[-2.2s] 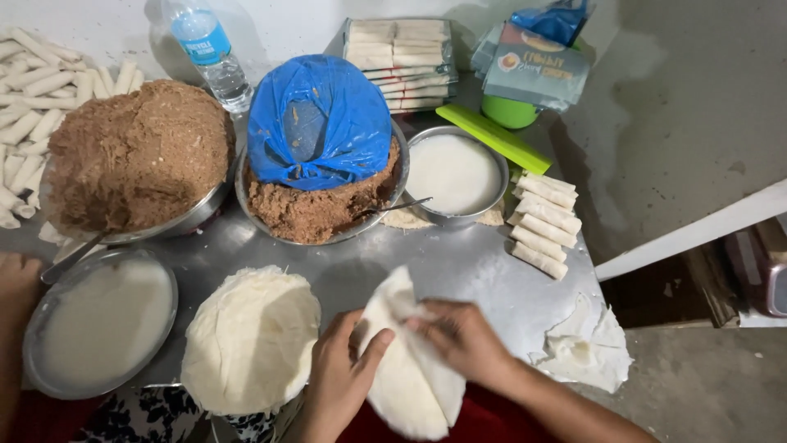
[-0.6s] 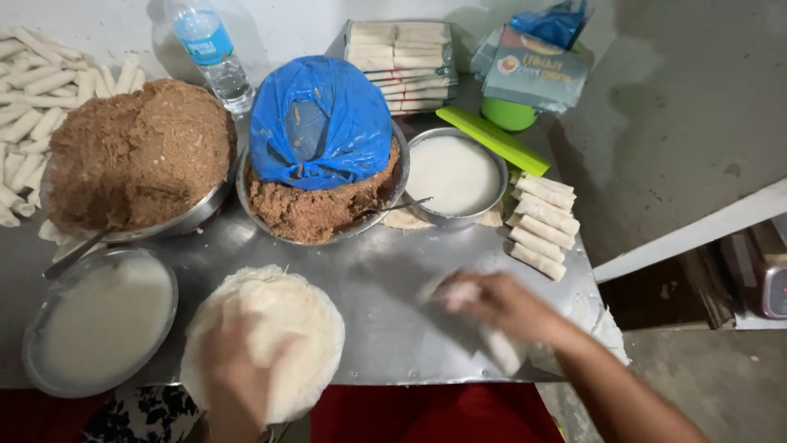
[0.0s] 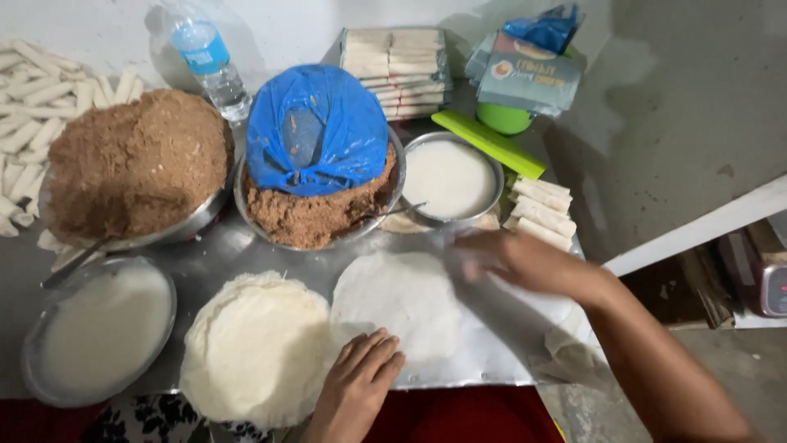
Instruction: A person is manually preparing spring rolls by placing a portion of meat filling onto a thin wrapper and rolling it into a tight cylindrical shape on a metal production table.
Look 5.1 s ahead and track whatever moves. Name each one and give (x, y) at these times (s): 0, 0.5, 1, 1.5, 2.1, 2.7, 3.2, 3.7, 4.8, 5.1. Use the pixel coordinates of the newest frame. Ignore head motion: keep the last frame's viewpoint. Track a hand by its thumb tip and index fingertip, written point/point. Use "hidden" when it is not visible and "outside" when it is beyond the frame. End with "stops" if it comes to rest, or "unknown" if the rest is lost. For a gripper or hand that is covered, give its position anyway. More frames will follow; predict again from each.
wrapper made into a spring roll: (396, 308) (396, 318) (397, 323) (397, 323) (397, 323) (397, 320) (397, 322) (391, 299) (407, 326) (412, 326)
metal spoon: (389, 212) (389, 212) (389, 212) (369, 213) (407, 292) (426, 313) (392, 235) (391, 214) stops
left hand: (388, 369)/(400, 355) (419, 397)/(411, 374) (384, 370)/(387, 361) (317, 332)/(310, 315) (375, 343)/(361, 313) (416, 377)/(393, 325) (386, 359)/(397, 348) (391, 325)/(391, 316) (385, 377)/(390, 358) (393, 372)/(395, 356)
right hand: (466, 274)/(447, 249) (407, 282)/(423, 281) (394, 223)/(384, 211) (394, 209)/(382, 207) (417, 277)/(417, 271) (437, 307)/(445, 296) (440, 244)/(416, 238) (400, 322)/(400, 308) (454, 340)/(435, 326) (471, 342)/(467, 324)

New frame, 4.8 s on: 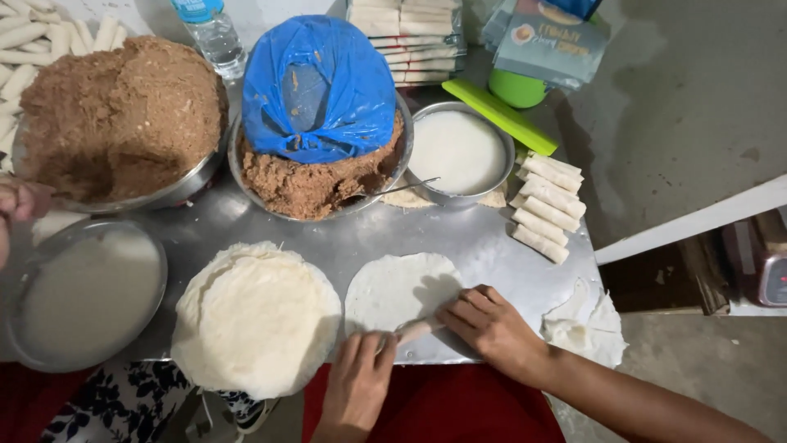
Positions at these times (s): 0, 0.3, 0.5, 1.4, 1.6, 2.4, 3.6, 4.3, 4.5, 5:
small stack of round wrappers: (258, 317) (258, 317) (258, 317) (258, 317) (258, 317) (258, 317) (261, 317) (416, 301) (415, 299) (420, 285)
wrapper made into a spring roll: (406, 305) (411, 306) (417, 300) (401, 289) (399, 284) (397, 276) (544, 210) (550, 215) stops
left hand: (381, 355)/(387, 337) (389, 351)/(393, 335) (412, 350)/(414, 333) (396, 310)/(397, 299) (402, 317)/(400, 297) (397, 297)/(386, 261) (247, 298)/(225, 282) (355, 307)/(332, 277) (364, 324)/(339, 286) (394, 322)/(364, 293)
right hand: (454, 321)/(435, 307) (470, 324)/(467, 305) (463, 336)/(453, 318) (422, 308)/(413, 297) (422, 308)/(410, 293) (403, 308)/(398, 259) (540, 224)/(551, 213) (438, 261)/(436, 228) (413, 348)/(416, 320) (403, 326)/(396, 322)

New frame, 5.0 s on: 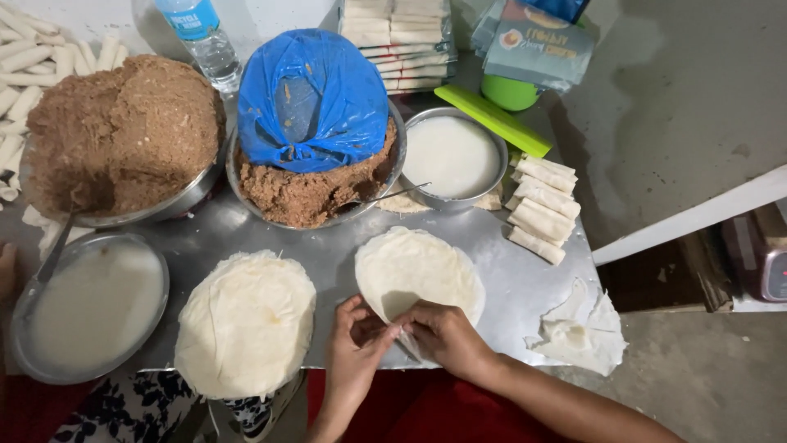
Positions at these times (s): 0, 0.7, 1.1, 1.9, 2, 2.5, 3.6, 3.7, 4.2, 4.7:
small stack of round wrappers: (418, 289) (423, 287) (424, 287) (426, 288) (427, 289) (426, 285) (415, 332) (415, 336) (411, 336) (405, 330)
wrapper made into a spring roll: hidden hidden hidden hidden hidden (406, 306) (433, 332) (433, 332) (427, 334) (433, 330)
left hand: (394, 326)/(364, 299) (390, 324)/(388, 307) (395, 326)/(390, 304) (396, 326)/(395, 306) (397, 326)/(397, 307) (388, 322)/(383, 310) (377, 322)/(381, 303) (377, 318)/(374, 299) (380, 310)/(391, 306) (367, 303)/(364, 302)
right hand: (403, 330)/(395, 326) (398, 340)/(406, 317) (403, 336)/(405, 325) (406, 333)/(408, 309) (407, 329)/(408, 308) (420, 314)/(415, 309) (409, 295)/(411, 286) (409, 294)/(405, 287) (397, 306)/(403, 286) (424, 295)/(412, 288)

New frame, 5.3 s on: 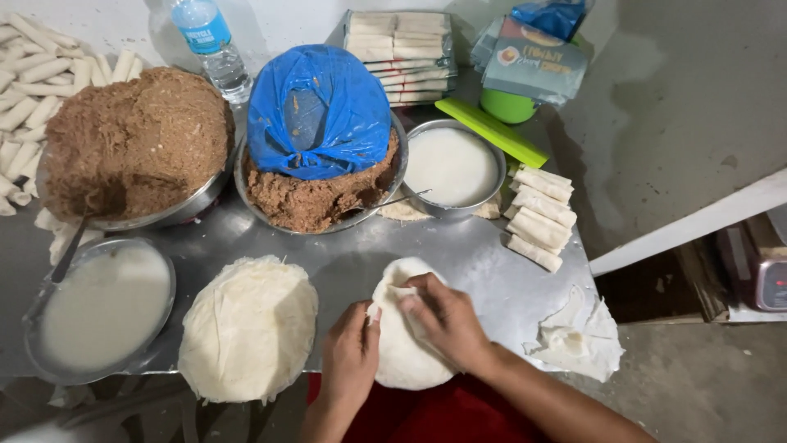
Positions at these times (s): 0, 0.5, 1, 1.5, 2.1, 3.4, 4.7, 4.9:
small stack of round wrappers: (412, 327) (346, 328) (260, 331) stops
wrapper made into a spring roll: (424, 314) (440, 283) (423, 318) (400, 303) (400, 303) (399, 304) (400, 307) (400, 290)
metal spoon: (390, 202) (390, 202) (390, 202) (390, 202) (390, 202) (379, 201) (417, 263) (383, 205)
left hand: (375, 317)/(377, 315) (279, 329)/(284, 323) (393, 306)/(389, 288) (402, 365)/(404, 343) (399, 379)/(395, 356) (321, 319)/(313, 300) (387, 356)/(398, 345) (379, 311)/(386, 302)
right hand: (402, 306)/(402, 294) (472, 252)/(467, 249) (437, 295)/(428, 276) (472, 185)/(452, 182) (369, 324)/(369, 306) (407, 197)/(385, 192) (450, 254)/(429, 255) (417, 214)/(399, 207)

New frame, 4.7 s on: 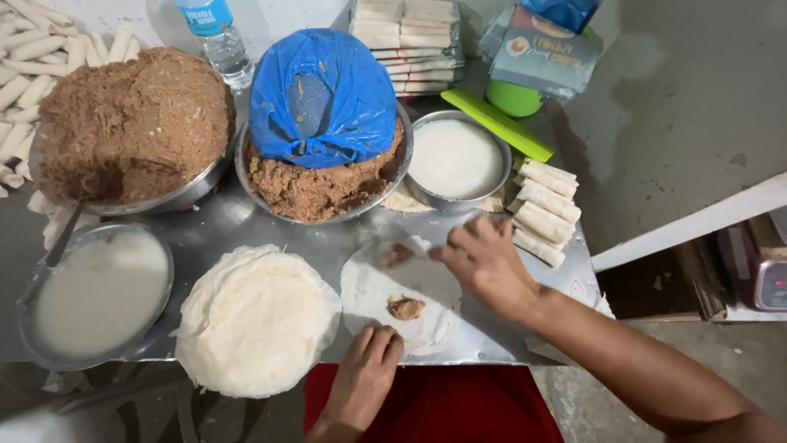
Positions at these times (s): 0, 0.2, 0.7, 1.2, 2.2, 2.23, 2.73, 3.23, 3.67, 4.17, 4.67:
wrapper made into a spring roll: (400, 298) (400, 281) (393, 265) (399, 288) (408, 299) (407, 299) (407, 297) (407, 293) (402, 289) (399, 278) (405, 269)
metal spoon: (418, 255) (386, 195) (406, 191) stops
left hand: (386, 347)/(398, 336) (379, 301)/(386, 293) (391, 282)/(392, 275) (400, 324)/(396, 309) (366, 338)/(373, 321) (368, 337)/(378, 321) (396, 342)/(408, 317) (404, 326)/(402, 312) (395, 312)/(398, 294) (389, 306)/(397, 282) (380, 306)/(395, 265)
right hand: (453, 246)/(432, 246) (421, 204)/(403, 196) (401, 285)/(402, 277) (410, 313)/(409, 303) (464, 314)/(455, 301) (465, 315)/(451, 302) (427, 327)/(423, 319) (426, 319)/(416, 305) (417, 302)/(413, 289) (419, 291)/(406, 274) (467, 217)/(455, 200)

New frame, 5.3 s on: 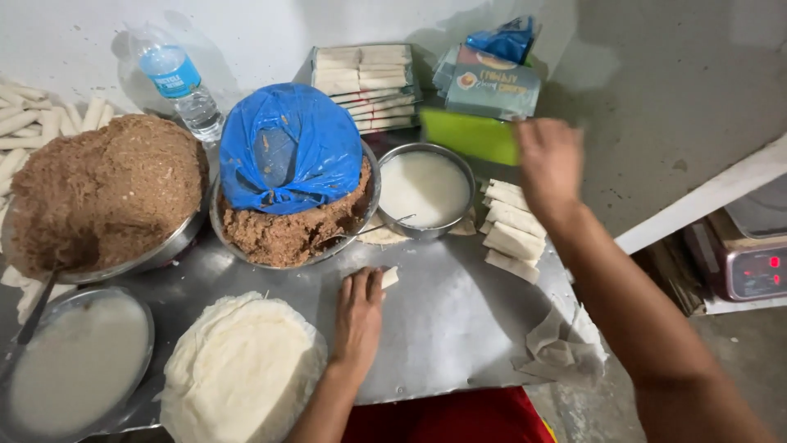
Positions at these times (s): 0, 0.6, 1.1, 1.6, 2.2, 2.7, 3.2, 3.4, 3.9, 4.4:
wrapper made into a spring roll: (516, 240) (514, 230) (436, 289) (401, 331) (397, 331) (398, 335) (400, 327) (401, 321) (399, 316) (398, 314)
wrapper made into a spring roll: (381, 279) (361, 295) (395, 307) (400, 308) (394, 309) (394, 309) (394, 309) (395, 308) (392, 302) (392, 301)
green plastic tray: (472, 135) (443, 328) stops
white spring roll: hidden hidden hidden hidden hidden hidden (513, 243) (513, 243) (472, 263) (401, 329)
left hand: (376, 299)/(375, 270) (360, 314)/(355, 284) (385, 320)/(389, 304) (400, 360)/(398, 298) (391, 337)/(389, 316) (395, 343)/(394, 329) (392, 345)/(380, 328) (399, 334)/(384, 300) (393, 328)/(384, 296) (400, 342)/(387, 303)
right hand: (529, 133)/(517, 142) (519, 244)/(510, 227) (467, 287)/(477, 285) (414, 336)/(411, 322) (456, 208)/(444, 213) (415, 355)/(403, 321) (409, 331)/(415, 318) (433, 315)/(429, 297) (497, 276)/(499, 265) (483, 294)/(485, 279)

